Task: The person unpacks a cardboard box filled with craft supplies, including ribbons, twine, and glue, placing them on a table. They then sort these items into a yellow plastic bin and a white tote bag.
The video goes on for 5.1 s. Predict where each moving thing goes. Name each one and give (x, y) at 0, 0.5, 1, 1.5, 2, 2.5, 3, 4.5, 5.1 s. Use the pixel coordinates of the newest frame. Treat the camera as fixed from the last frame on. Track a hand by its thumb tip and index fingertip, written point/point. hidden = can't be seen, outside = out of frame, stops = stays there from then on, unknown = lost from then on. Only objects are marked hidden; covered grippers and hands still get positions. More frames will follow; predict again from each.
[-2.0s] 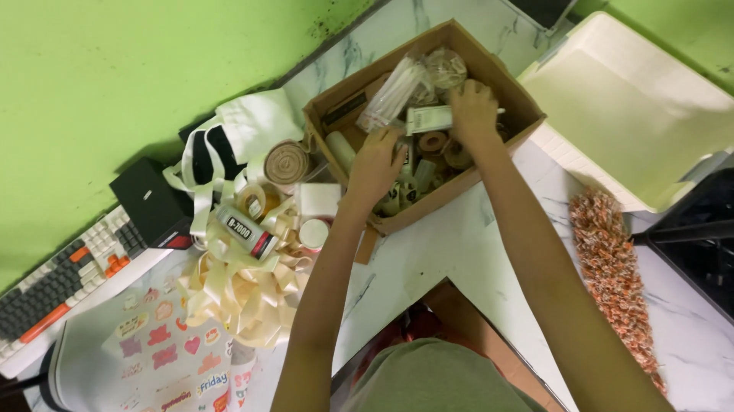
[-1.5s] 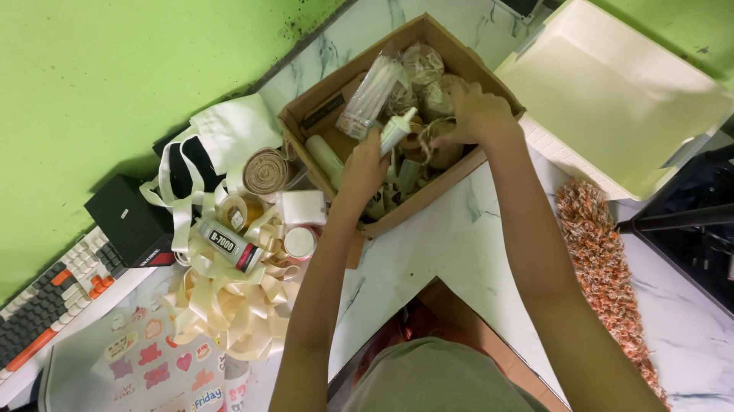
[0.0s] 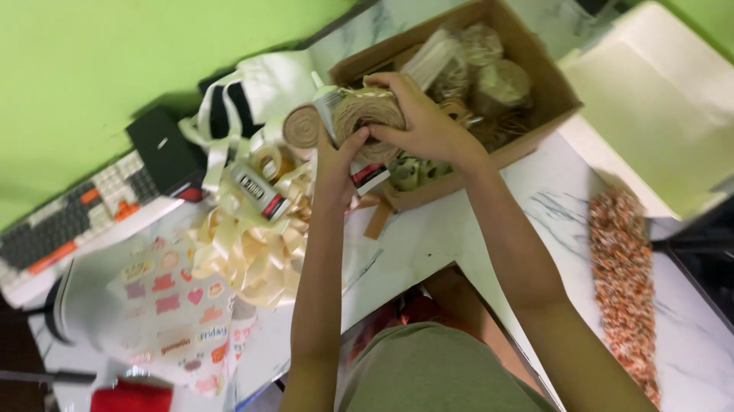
B-7000 glue tube with long white nozzle: (344, 135) (179, 225) (197, 231) (210, 235) stops
burlap ribbon roll with hollow core: (369, 124) (210, 206) (238, 208) (225, 217) stops
small brown twine spool: (454, 112) (454, 112) (454, 112) (454, 112) (454, 112) (454, 112) (443, 130) (423, 148) (418, 144)
small black roll: hidden (356, 163) (356, 163) (356, 163) (356, 163) (356, 163) (390, 146) hidden (391, 147)
left hand: (363, 129)/(343, 103) (193, 219)/(163, 221) (229, 220)/(194, 207) (257, 210)/(239, 185) (132, 238)/(130, 233) (224, 188)/(206, 169) (389, 137)/(392, 119) (415, 102)/(409, 111) (412, 110)/(411, 120)
right hand: (371, 132)/(369, 81) (203, 233)/(180, 188) (253, 225)/(218, 193) (239, 202)/(237, 195) (299, 161)/(300, 153) (245, 190)/(221, 155) (419, 131)/(423, 95) (408, 147)/(408, 142) (400, 136)/(401, 142)

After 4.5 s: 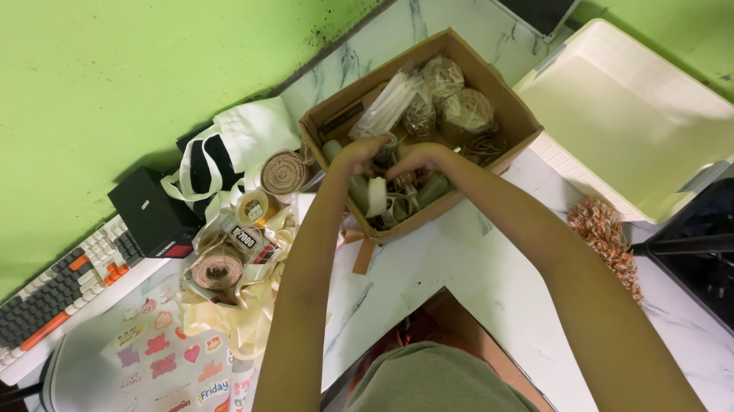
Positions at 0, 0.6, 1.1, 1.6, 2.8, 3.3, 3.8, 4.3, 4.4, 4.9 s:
B-7000 glue tube: (387, 152) (384, 152) (272, 130) (242, 219) (263, 205) stops
small brown twine spool: (404, 176) (396, 175) (290, 171) (253, 281) stops
small black roll: hidden (372, 179) (278, 163) (215, 240) (223, 221) stops
pack of white glue sticks: (387, 106) (387, 106) (387, 106) (387, 106) (380, 100) (380, 126) (384, 128) (279, 181) (235, 227) (208, 308)
twine balls in clear plastic wrap: (447, 97) (447, 97) (447, 97) (447, 97) (424, 94) (428, 99) (420, 110) (322, 118) (264, 163) (217, 269)
left hand: (389, 134)/(385, 141) (388, 141)/(389, 149) (267, 117)/(261, 114) (212, 228)/(198, 218) (383, 133)/(362, 99) (387, 127)/(378, 122) (390, 131)/(390, 119) (290, 185)/(280, 163) (244, 230)/(232, 209) (227, 297)/(175, 321)
right hand: (388, 178)/(388, 172) (378, 169)/(381, 173) (276, 151)/(290, 125) (227, 222)/(230, 185) (391, 118)/(433, 65) (392, 123)/(424, 64) (396, 111)/(420, 81) (300, 126)/(325, 59) (247, 182)/(253, 108) (212, 296)/(164, 256)

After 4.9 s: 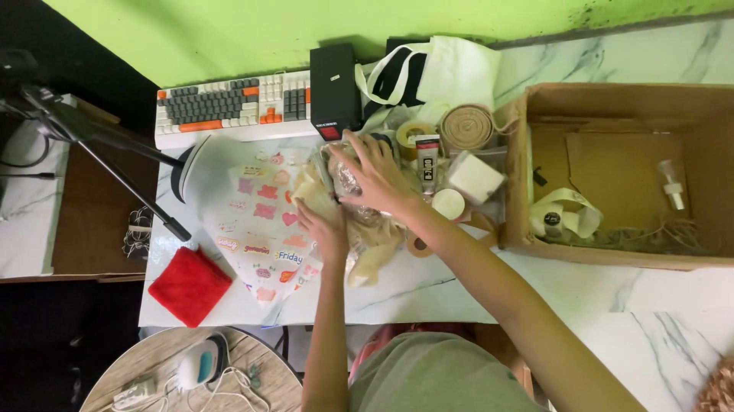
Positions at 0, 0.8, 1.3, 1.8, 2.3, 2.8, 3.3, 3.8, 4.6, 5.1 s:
twine balls in clear plastic wrap: (362, 181) (389, 167) stops
flat brown cardboard packet: (585, 121) (585, 121) (585, 121) (623, 113) (638, 138) (440, 68) (414, 112) (420, 104) stops
bunch of small spray bottle, cord and tags: (665, 217) (665, 217) (665, 217) (665, 217) (665, 217) (665, 217) (665, 217) (641, 210) (648, 222) (630, 228)
left hand: (344, 206)/(298, 198) (395, 146)/(388, 116) (575, 124)/(599, 102) (555, 121)/(570, 113) (602, 117)/(621, 109) (422, 86)/(427, 73) (505, 113)/(512, 97) (593, 199)/(595, 157) (580, 232)/(598, 204) (575, 234)/(620, 210)
right hand: (343, 200)/(336, 142) (455, 159)/(472, 107) (590, 169)/(609, 142) (651, 127)/(645, 111) (674, 153)/(679, 141) (616, 116)/(670, 62) (636, 143)/(651, 138) (619, 189)/(628, 184) (619, 233)/(628, 235) (623, 248)/(622, 232)

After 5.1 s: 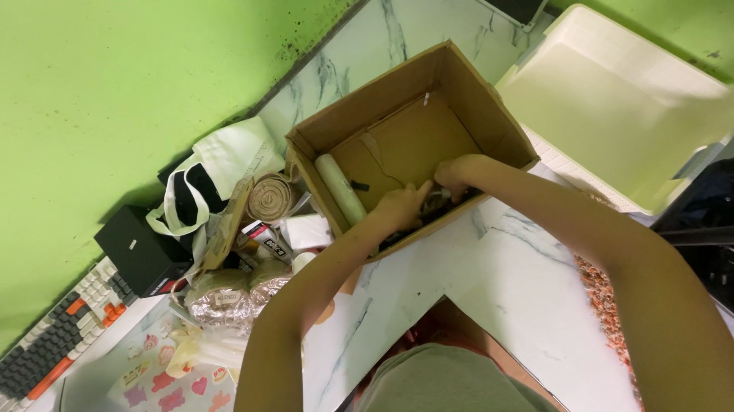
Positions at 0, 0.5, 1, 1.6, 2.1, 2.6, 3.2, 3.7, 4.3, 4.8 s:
bunch of small spray bottle, cord and tags: (436, 201) (435, 200) (428, 206) (321, 160) (213, 215) (206, 222) stops
roll of white sticker labels: (368, 229) (368, 229) (368, 229) (368, 229) (368, 229) (368, 229) (350, 224) (253, 188) (214, 194) (214, 194)
white cylindrical roll: (341, 190) (341, 190) (341, 190) (341, 190) (341, 190) (341, 190) (341, 190) (341, 190) (346, 194) (268, 135)
small black clip: (359, 185) (359, 185) (359, 185) (359, 185) (360, 186) (361, 186) (338, 182) (312, 178) (326, 182) hidden
left hand: (418, 223)/(430, 183) (420, 223)/(422, 185) (419, 231)/(410, 216) (314, 191)/(308, 173) (214, 228)/(197, 228) (334, 206)/(324, 181) (344, 211)/(341, 209) (273, 193)/(245, 162) (269, 207)/(250, 182) (259, 202)/(247, 190)
right hand: (459, 202)/(451, 189) (468, 203)/(450, 184) (457, 201)/(443, 194) (350, 150)/(337, 142) (236, 187)/(213, 154) (364, 206)/(359, 178) (374, 219)/(375, 216) (306, 180)/(291, 161) (328, 183)/(342, 164) (260, 167)/(258, 118)

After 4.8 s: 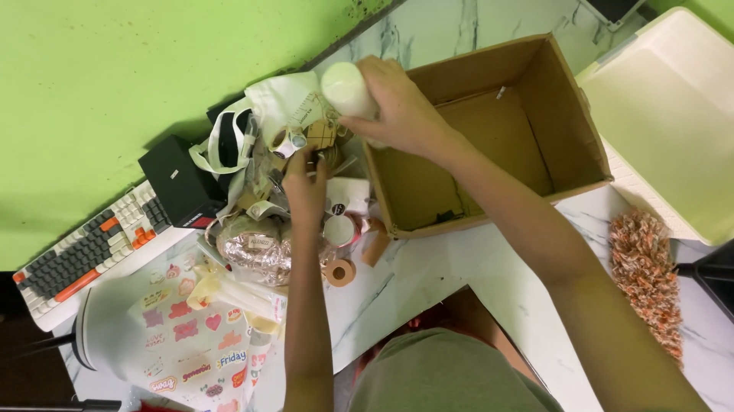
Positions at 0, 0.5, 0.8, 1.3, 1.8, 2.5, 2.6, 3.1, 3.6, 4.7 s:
brown cardboard box: (484, 135) (484, 135) (465, 157) (474, 174) (497, 238) (420, 315) (402, 317) (343, 352) (364, 333) outside
white cylindrical roll: (350, 94) (300, 133) (273, 148) stops
small black stick-shaped piece: (445, 215) (445, 215) (445, 215) (445, 215) (445, 215) (413, 402) (390, 375) (333, 385) hidden hidden
left hand: (324, 161)/(314, 147) (310, 186)/(311, 191) (380, 195)/(362, 183) (376, 244)/(357, 206) (390, 355)/(362, 325) outside outside outside outside outside
right hand: (344, 124)/(352, 73) (333, 171)/(308, 166) (464, 143)/(472, 103) (600, 236)/(620, 223) (668, 379)/(713, 376) outside/(413, 399) (395, 378)/(396, 375) (343, 389)/(329, 383) (375, 367)/(365, 349) outside

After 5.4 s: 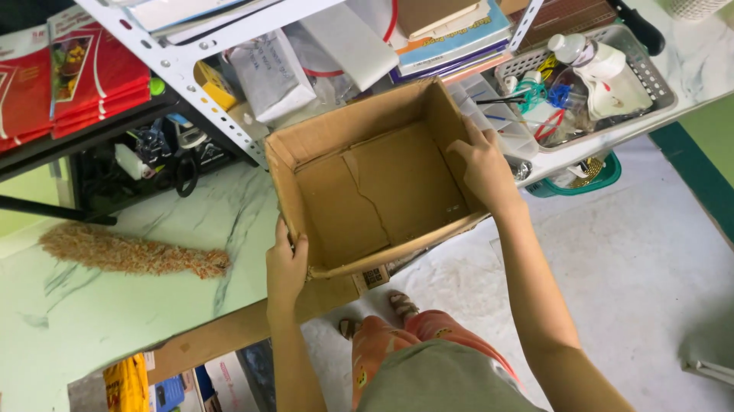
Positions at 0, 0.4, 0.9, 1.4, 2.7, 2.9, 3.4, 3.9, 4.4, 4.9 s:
brown cardboard box: (381, 179) (397, 169) (397, 169) (397, 169) hidden hidden hidden hidden hidden hidden
left hand: (302, 234)/(283, 211) (285, 240)/(266, 222) (170, 395)/(147, 384) outside outside outside outside outside outside outside
right hand: (471, 159)/(449, 149) (363, 192)/(349, 173) (188, 388)/(163, 386) outside outside outside outside outside outside outside

